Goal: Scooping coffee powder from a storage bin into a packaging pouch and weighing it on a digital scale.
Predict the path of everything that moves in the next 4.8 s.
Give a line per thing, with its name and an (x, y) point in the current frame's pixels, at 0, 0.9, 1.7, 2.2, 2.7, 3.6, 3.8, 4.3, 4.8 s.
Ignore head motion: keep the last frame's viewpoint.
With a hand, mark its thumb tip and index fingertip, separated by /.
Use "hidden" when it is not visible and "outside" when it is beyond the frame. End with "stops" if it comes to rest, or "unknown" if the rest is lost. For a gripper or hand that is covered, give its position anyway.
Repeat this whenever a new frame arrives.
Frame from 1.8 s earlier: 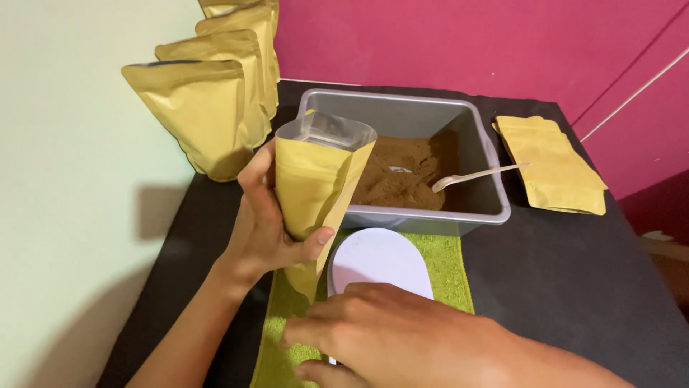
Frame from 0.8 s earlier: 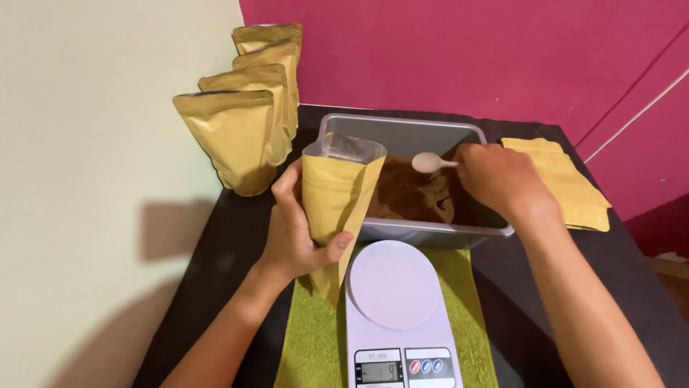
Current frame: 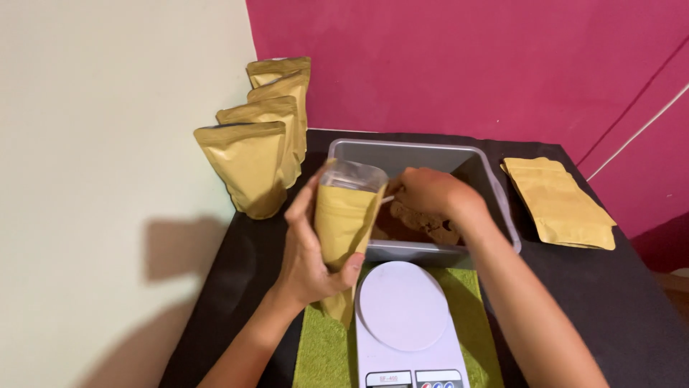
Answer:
yellow foil-lined pouch: (344, 235) (365, 248) (357, 253) (355, 253) (358, 241) (337, 253) (335, 249) (337, 258) (338, 258)
white plastic spoon: (389, 198) (415, 185) (435, 174) (407, 184) (434, 189) (391, 198) (407, 186) (428, 170) (420, 176)
left hand: (364, 257)/(314, 175) (398, 256)/(345, 183) (391, 256)/(359, 184) (393, 257)/(346, 179) (388, 241)/(340, 159) (363, 269)/(323, 181) (366, 251)/(332, 192) (374, 266)/(337, 193) (377, 269)/(337, 200)
right hand: (396, 201)/(396, 199) (431, 173)/(416, 183) (461, 159)/(447, 171) (436, 181)/(417, 182) (454, 178)/(437, 185) (410, 192)/(395, 198) (422, 181)/(411, 175) (437, 172)/(430, 171) (436, 174)/(427, 163)

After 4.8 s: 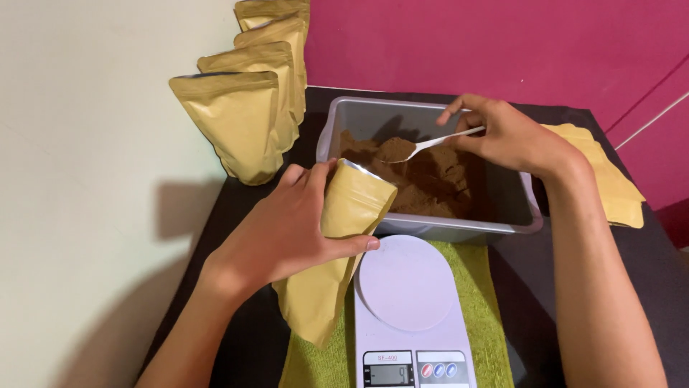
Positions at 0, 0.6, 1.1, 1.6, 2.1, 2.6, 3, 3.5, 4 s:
white plastic spoon: (433, 142) (438, 135) (408, 166) (464, 147) (408, 172) (440, 146) (442, 137) (435, 142) (444, 128)
right hand: (452, 140)/(441, 127) (457, 127)/(448, 127) (422, 160)/(410, 165) (493, 133)/(474, 142) (426, 164)/(409, 173) (470, 130)/(451, 121) (475, 125)/(457, 127) (468, 124)/(448, 129) (483, 119)/(460, 123)

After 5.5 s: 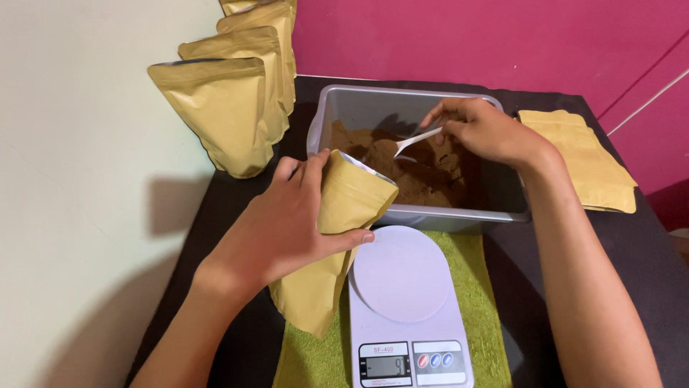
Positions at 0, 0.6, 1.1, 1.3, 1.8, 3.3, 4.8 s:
white plastic spoon: (416, 139) (433, 121) (393, 169) (421, 127) (440, 137) (427, 124) (465, 129)
right hand: (445, 121)/(425, 132) (481, 103)/(454, 117) (431, 157)/(396, 165) (468, 109)/(443, 115) (474, 120)/(452, 130) (470, 105)/(443, 116) (511, 128)/(470, 124)

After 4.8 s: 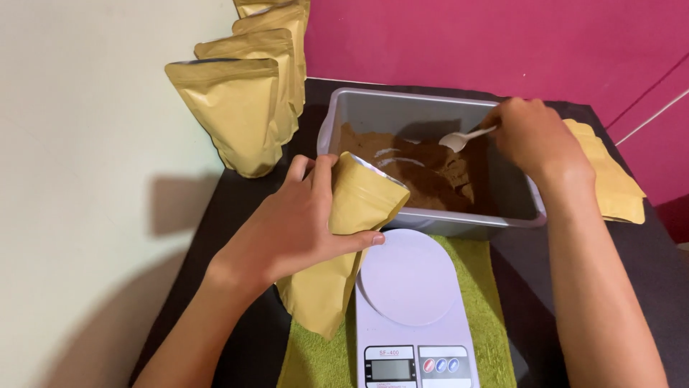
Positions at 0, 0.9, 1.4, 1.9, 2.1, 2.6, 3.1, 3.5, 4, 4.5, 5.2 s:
white plastic spoon: (475, 135) (437, 175) (428, 142) (430, 139) (434, 137) (447, 118) (393, 168) (445, 116) (412, 167) (425, 141) (423, 138)
right hand: (521, 136)/(480, 131) (449, 158)/(435, 176) (459, 123)/(437, 114) (464, 120)/(442, 115) (472, 119)/(446, 125) (495, 100)/(465, 104) (432, 160)/(391, 168) (484, 103)/(467, 108) (431, 162)/(411, 169) (460, 122)/(437, 124) (457, 121)/(437, 122)

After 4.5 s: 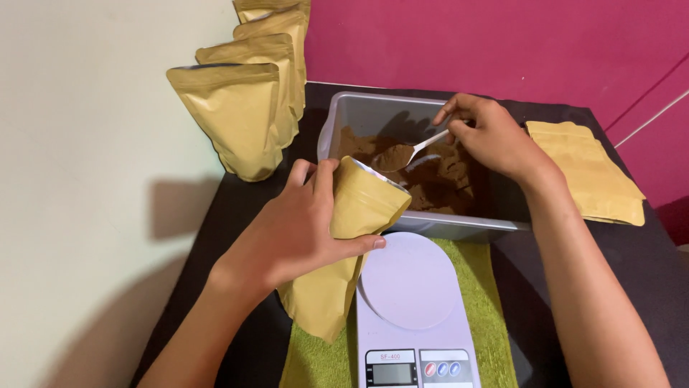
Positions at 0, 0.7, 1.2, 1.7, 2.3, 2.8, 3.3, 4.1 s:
white plastic spoon: (424, 144) (423, 141) (434, 130) (437, 128) (406, 167) (441, 128) (418, 169) (434, 135)
right hand: (459, 125)/(437, 127) (456, 124)/(437, 125) (473, 111)/(450, 111) (484, 107)/(456, 109) (438, 153)/(406, 154) (482, 114)/(464, 121) (440, 154)/(424, 156) (471, 119)/(451, 120)

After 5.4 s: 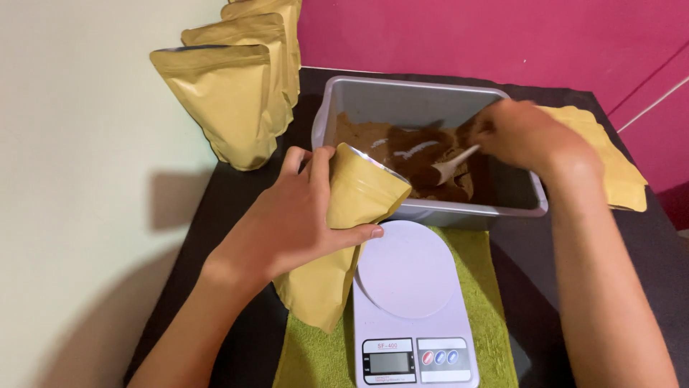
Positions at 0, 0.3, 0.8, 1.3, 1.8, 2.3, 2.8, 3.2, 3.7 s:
yellow foil-lined pouch: (340, 225) (340, 225) (340, 225) (340, 225) (341, 225) (341, 217) (343, 204) (342, 201) (336, 210)
white plastic spoon: (463, 157) (420, 152) (422, 129) (436, 111) (427, 133) (421, 123) (465, 97) (494, 133) (489, 146)
left hand: (384, 238)/(336, 161) (383, 240)/(337, 158) (384, 240)/(338, 163) (384, 238)/(338, 161) (384, 239)/(340, 161) (370, 221)/(340, 151) (375, 204)/(330, 140) (373, 195)/(326, 118) (315, 170)/(318, 177)
right hand: (486, 138)/(472, 143) (438, 131)/(422, 133) (463, 112)/(433, 108) (488, 91)/(459, 88) (470, 108)/(439, 114) (480, 101)/(446, 105) (521, 79)/(496, 88) (543, 113)/(509, 122) (505, 106)/(490, 95)

